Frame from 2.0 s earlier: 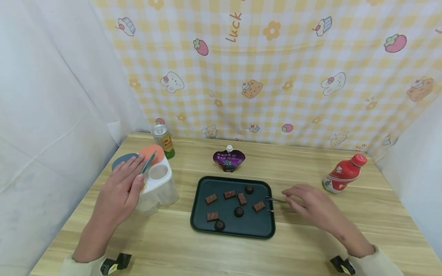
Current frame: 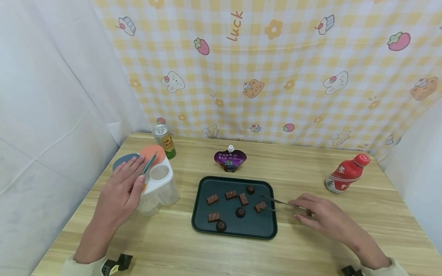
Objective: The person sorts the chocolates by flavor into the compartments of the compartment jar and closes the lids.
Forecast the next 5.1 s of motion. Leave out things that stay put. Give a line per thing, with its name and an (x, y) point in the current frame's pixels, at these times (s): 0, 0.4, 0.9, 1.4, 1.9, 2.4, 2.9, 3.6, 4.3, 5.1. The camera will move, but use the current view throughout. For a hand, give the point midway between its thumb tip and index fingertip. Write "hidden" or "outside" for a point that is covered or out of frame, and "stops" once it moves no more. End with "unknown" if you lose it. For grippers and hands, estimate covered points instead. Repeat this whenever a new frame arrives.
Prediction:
metal tongs: (289, 207) (288, 208) (286, 210) (286, 210) (282, 200) (242, 180) (205, 170) (190, 170) (190, 171) (209, 181)
rectangular brown chocolate: (260, 206) (260, 206) (259, 206) (259, 207) (254, 195) (214, 174) (175, 167) (160, 170) hidden hidden
right hand: (290, 213) (288, 213) (288, 215) (289, 214) (284, 205) (244, 183) (207, 174) (191, 174) (191, 174) (210, 185)

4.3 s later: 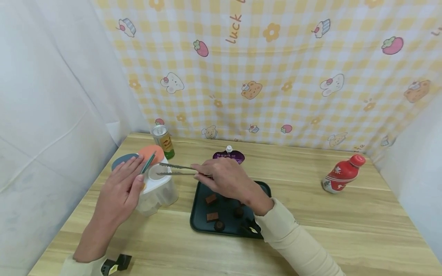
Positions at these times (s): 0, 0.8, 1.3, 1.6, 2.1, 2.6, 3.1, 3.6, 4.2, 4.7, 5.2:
metal tongs: (189, 171) (208, 181) (228, 200) (233, 206) (235, 207) (235, 207) (236, 207) (236, 207) (234, 206) (228, 195) (209, 178)
rectangular brown chocolate: (213, 216) (213, 216) (213, 216) (213, 216) (213, 216) (213, 216) (212, 215) (212, 215) (209, 214) (203, 205) (181, 183)
right hand: (190, 173) (208, 184) (226, 203) (231, 208) (234, 209) (235, 210) (236, 210) (236, 209) (234, 207) (229, 196) (212, 181)

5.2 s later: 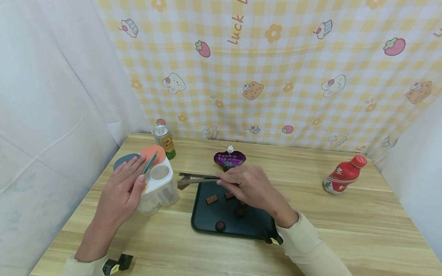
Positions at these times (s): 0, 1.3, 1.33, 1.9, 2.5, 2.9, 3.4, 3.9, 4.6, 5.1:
metal tongs: (211, 179) (189, 172) (189, 173) (206, 178) (236, 195) (237, 196) (237, 196) (234, 183) (201, 168) (193, 169)
rectangular brown chocolate: (212, 199) (212, 199) (212, 199) (212, 199) (212, 199) (211, 198) (211, 197) (206, 182) (171, 165) (161, 169)
right hand: (214, 182) (190, 176) (190, 176) (207, 182) (236, 196) (237, 198) (239, 198) (236, 187) (205, 171) (196, 173)

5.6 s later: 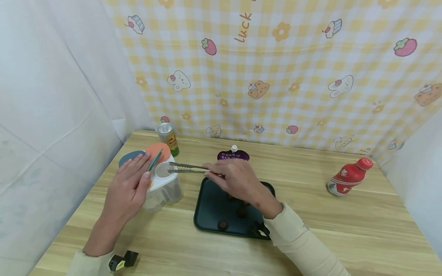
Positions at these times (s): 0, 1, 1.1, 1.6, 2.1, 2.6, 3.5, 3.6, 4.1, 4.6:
metal tongs: (199, 169) (226, 179) (232, 182) (254, 188) (259, 192) (259, 192) (259, 192) (259, 192) (259, 192) (251, 182)
rectangular brown chocolate: (233, 195) (233, 195) (233, 195) (233, 195) (233, 195) (233, 195) (233, 194) (232, 194) (232, 195) (222, 183)
right hand: (201, 172) (226, 181) (232, 184) (254, 191) (259, 194) (259, 193) (259, 195) (259, 195) (259, 194) (253, 185)

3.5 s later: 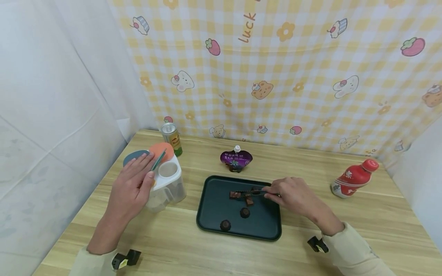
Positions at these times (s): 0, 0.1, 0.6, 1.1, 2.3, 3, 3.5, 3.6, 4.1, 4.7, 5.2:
metal tongs: (262, 192) (262, 192) (262, 192) (254, 183) (205, 166) (211, 167) (226, 175) (231, 178) (259, 188) (274, 196) (276, 198)
rectangular brown chocolate: (235, 195) (235, 195) (235, 195) (225, 184) (173, 168) hidden hidden hidden hidden hidden hidden
right hand: (262, 196) (263, 195) (262, 195) (256, 186) (208, 170) (213, 170) (227, 179) (233, 182) (259, 191) (275, 200) (276, 201)

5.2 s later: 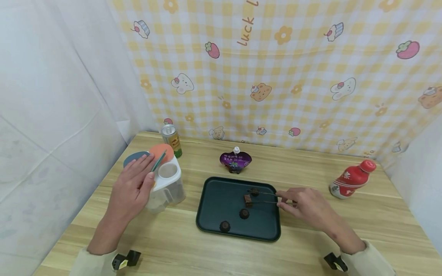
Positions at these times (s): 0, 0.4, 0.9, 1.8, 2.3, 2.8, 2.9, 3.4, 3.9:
metal tongs: (275, 199) (275, 201) (275, 202) (274, 198) (263, 188) (233, 176) (225, 175) (204, 169) (199, 171)
rectangular brown chocolate: (248, 200) (248, 200) (248, 201) (246, 197) (234, 185) (201, 173) (193, 172) (172, 165) (168, 167)
right hand: (275, 201) (275, 204) (274, 206) (273, 201) (262, 192) (232, 180) (225, 178) (203, 173) (198, 175)

